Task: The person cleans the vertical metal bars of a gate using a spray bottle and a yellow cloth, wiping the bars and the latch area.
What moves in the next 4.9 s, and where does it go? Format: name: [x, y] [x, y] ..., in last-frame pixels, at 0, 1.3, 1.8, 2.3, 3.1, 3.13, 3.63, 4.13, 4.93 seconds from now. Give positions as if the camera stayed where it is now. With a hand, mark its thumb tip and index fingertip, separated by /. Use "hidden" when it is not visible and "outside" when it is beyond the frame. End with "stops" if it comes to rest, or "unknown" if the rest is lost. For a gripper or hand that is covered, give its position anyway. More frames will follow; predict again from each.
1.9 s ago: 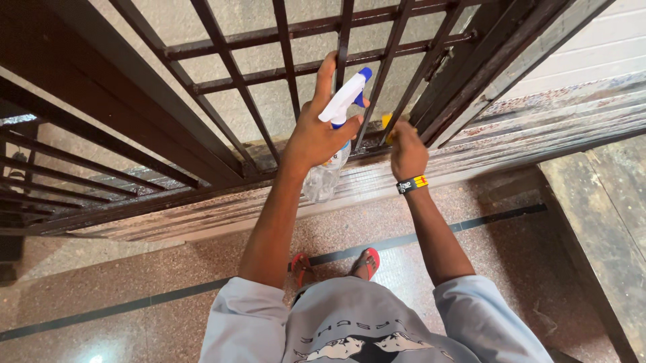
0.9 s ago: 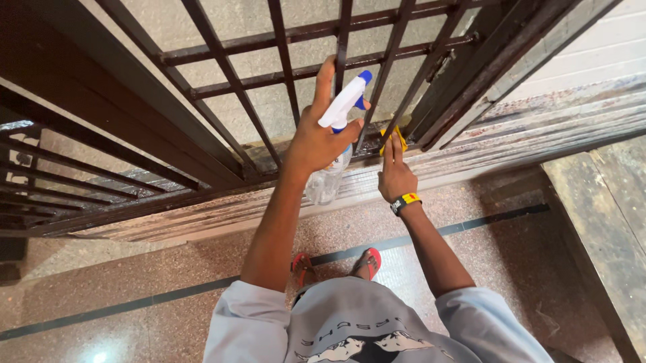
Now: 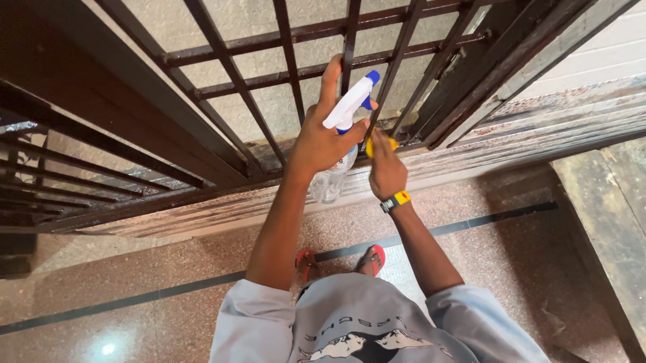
clear spray bottle with white and blue nozzle: [340, 141] [340, 142] [340, 139] [340, 138] [343, 136] [343, 136] [338, 134] [267, 185] [276, 228]
yellow cloth: [381, 146] [382, 142] [375, 143] [389, 152] [336, 154] [334, 154] [304, 155] [329, 153] [375, 150]
left hand: [366, 122]/[341, 55] [365, 122]/[335, 53] [365, 121]/[335, 53] [366, 123]/[337, 52] [367, 124]/[340, 53] [367, 124]/[341, 53] [365, 125]/[343, 47] [292, 172]/[287, 137] [296, 211]/[295, 199]
right hand: [378, 159]/[376, 132] [369, 159]/[369, 138] [361, 159]/[367, 134] [377, 162]/[383, 146] [332, 174]/[344, 146] [331, 174]/[343, 146] [291, 190]/[298, 165] [300, 174]/[277, 168] [347, 157]/[371, 145]

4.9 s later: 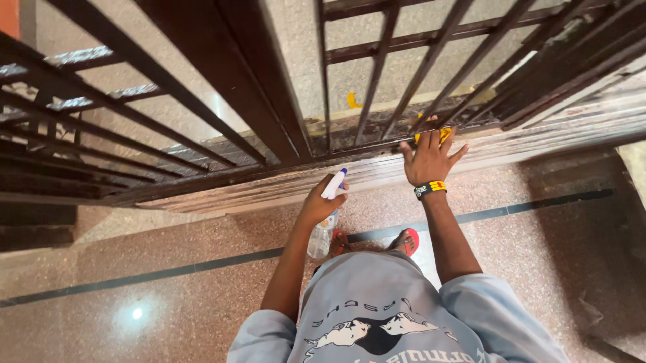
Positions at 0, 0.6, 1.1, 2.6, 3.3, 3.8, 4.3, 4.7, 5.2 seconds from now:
clear spray bottle with white and blue nozzle: [326, 213] [353, 214] [389, 207] [390, 185] [361, 201] [350, 190] [343, 180] [343, 180] [345, 185]
yellow cloth: [433, 134] [473, 131] [460, 114] [432, 111] [396, 122] [391, 122] [382, 124] [369, 128] [366, 141]
left hand: [347, 196]/[345, 183] [374, 198]/[374, 183] [412, 195]/[409, 183] [403, 178]/[404, 154] [374, 193]/[370, 167] [363, 184]/[360, 157] [357, 175]/[352, 146] stops
right hand: [402, 141]/[427, 128] [464, 127]/[479, 125] [442, 144]/[455, 127] [418, 155]/[426, 126] [383, 164]/[396, 134] [375, 162]/[391, 133] [370, 164]/[385, 139] [367, 168]/[378, 143] [366, 179]/[369, 145]

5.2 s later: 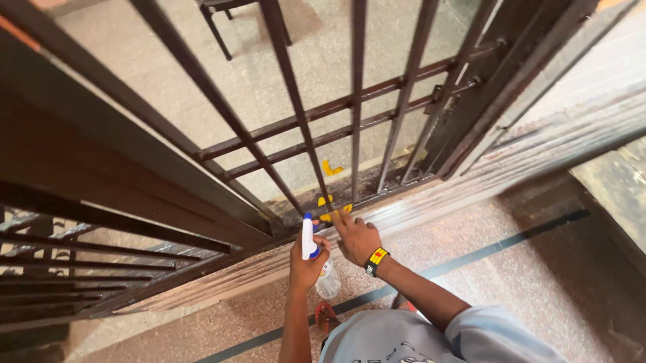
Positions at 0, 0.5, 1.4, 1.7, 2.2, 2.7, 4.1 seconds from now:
clear spray bottle with white and blue nozzle: [317, 257] [326, 259] [354, 256] [355, 224] [362, 194] [353, 201] [320, 200]
yellow cloth: [332, 209] [355, 209] [392, 140] [394, 153] [401, 139] [389, 121] [373, 124]
left hand: [326, 250]/[316, 223] [338, 251]/[329, 224] [366, 248]/[355, 217] [366, 216]/[354, 181] [378, 189]/[373, 154] [367, 195]/[356, 157] [337, 194]/[329, 156]
right hand: [340, 245]/[335, 213] [361, 216]/[357, 204] [378, 180]/[399, 140] [386, 179]/[400, 140] [395, 156]/[389, 143] [379, 135]/[384, 121] [380, 150]/[369, 120]

